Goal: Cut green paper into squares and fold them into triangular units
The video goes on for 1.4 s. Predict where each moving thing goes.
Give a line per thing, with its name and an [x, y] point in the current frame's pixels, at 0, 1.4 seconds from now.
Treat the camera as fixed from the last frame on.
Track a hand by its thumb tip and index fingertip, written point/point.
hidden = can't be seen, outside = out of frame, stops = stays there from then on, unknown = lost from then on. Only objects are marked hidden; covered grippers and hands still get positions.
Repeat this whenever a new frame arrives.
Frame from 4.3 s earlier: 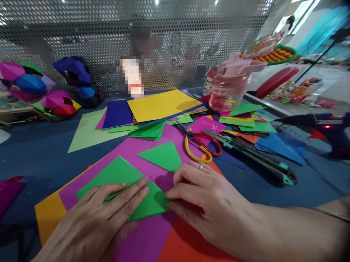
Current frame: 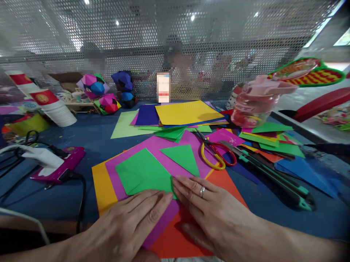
left hand: [166, 259]/[179, 199] [157, 188]/[168, 185]
right hand: [177, 223]/[170, 190] [174, 231]/[161, 197]

